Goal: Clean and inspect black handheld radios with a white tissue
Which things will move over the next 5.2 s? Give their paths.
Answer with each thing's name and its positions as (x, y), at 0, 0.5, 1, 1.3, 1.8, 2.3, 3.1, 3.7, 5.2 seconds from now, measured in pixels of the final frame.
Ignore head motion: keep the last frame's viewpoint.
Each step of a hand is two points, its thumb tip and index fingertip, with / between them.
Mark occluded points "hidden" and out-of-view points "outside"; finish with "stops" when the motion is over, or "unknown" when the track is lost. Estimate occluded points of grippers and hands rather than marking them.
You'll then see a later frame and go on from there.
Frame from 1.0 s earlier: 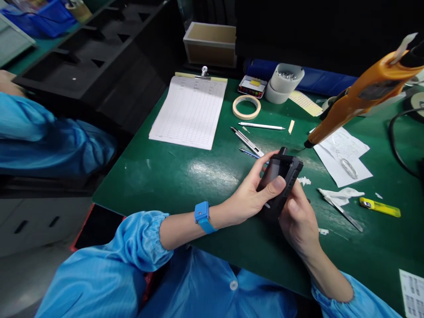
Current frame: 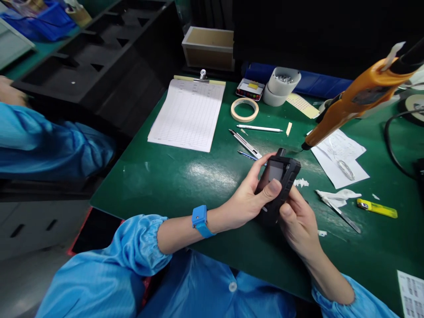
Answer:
black handheld radio: (277, 187) (282, 186) (284, 185) (281, 186) (286, 189) (281, 186) (278, 181) (279, 178) (278, 198)
left hand: (291, 177)/(280, 154) (313, 227)/(290, 158) (315, 243)/(293, 158) (302, 257)/(288, 156) (325, 261)/(298, 154) (308, 258)/(285, 153) (302, 215)/(277, 152) (307, 217)/(282, 147) (297, 183)/(283, 191)
right hand: (279, 202)/(263, 172) (280, 204)/(262, 179) (285, 206)/(268, 177) (279, 210)/(264, 176) (294, 229)/(269, 182) (283, 207)/(262, 174) (279, 206)/(266, 182) (281, 203)/(262, 179) unknown

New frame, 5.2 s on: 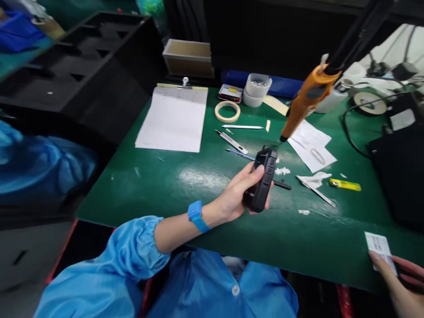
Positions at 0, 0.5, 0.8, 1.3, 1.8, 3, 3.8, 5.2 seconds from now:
black handheld radio: (260, 179) (259, 175) (268, 175) (280, 184) (278, 185) (280, 187) (280, 187) (282, 190)
white label card: hidden hidden hidden (312, 159) (303, 165) stops
left hand: (271, 161)/(265, 175) (263, 161)/(263, 165) (274, 164)/(260, 157) (287, 181)/(261, 168) (283, 184)/(259, 173) (287, 185)/(258, 174) (287, 187)/(261, 174) (291, 193)/(263, 178)

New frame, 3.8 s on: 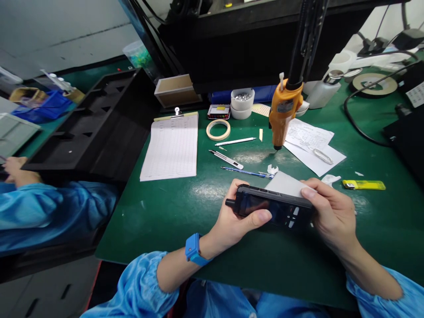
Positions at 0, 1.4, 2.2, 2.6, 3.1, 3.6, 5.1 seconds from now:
black handheld radio: (274, 208) (276, 211) (290, 246) (289, 248) (290, 246) (274, 208) (270, 200)
white label card: (286, 185) (286, 187) (296, 189) (298, 190) (295, 191) (283, 189) (284, 191)
left hand: (275, 211)/(251, 195) (281, 219)/(255, 198) (254, 246)/(274, 237) (255, 258)/(283, 244) (264, 257)/(286, 244) (274, 216)/(259, 195) (266, 199)/(252, 178)
right hand: (295, 182)/(297, 200) (295, 183)/(298, 201) (307, 187)/(293, 200) (307, 188)/(285, 198) (301, 188)/(285, 200) (322, 210)/(289, 212) (287, 218)/(278, 208)

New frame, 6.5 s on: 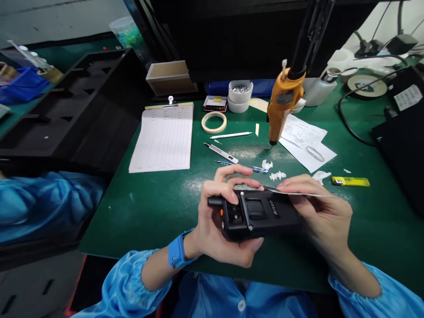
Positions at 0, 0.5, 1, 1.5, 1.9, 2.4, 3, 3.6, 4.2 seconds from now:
black handheld radio: (262, 213) (263, 217) (254, 196) (246, 194) (250, 191) (245, 192) (244, 191) (232, 194) (239, 192)
white label card: (301, 193) (306, 192) (309, 184) (288, 209) (295, 203) (291, 204) (286, 206) (269, 191) (255, 190)
left hand: (263, 233)/(234, 202) (267, 234)/(238, 210) (252, 190)/(236, 164) (223, 169)/(240, 139) (226, 168)/(239, 137) (227, 168)/(238, 137) (226, 170)/(242, 137) (237, 169)/(233, 156) (250, 176)/(229, 172)
right hand: (286, 189)/(277, 194) (283, 190)/(281, 191) (280, 191)/(281, 189) (263, 212)/(278, 213) (266, 211)/(278, 211) unknown

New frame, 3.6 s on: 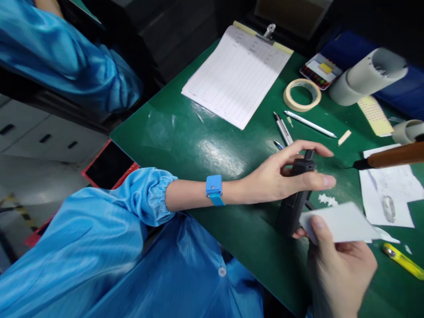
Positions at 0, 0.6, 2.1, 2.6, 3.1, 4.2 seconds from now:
white label card: (339, 223) (308, 206) outside hidden hidden hidden
left hand: (347, 181)/(330, 158) (331, 194)/(297, 169) (297, 267)/(293, 263) (302, 267)/(293, 268) (296, 253)/(296, 264) (298, 194)/(310, 195)
right hand: (308, 210)/(312, 223) (299, 213)/(299, 201) unknown

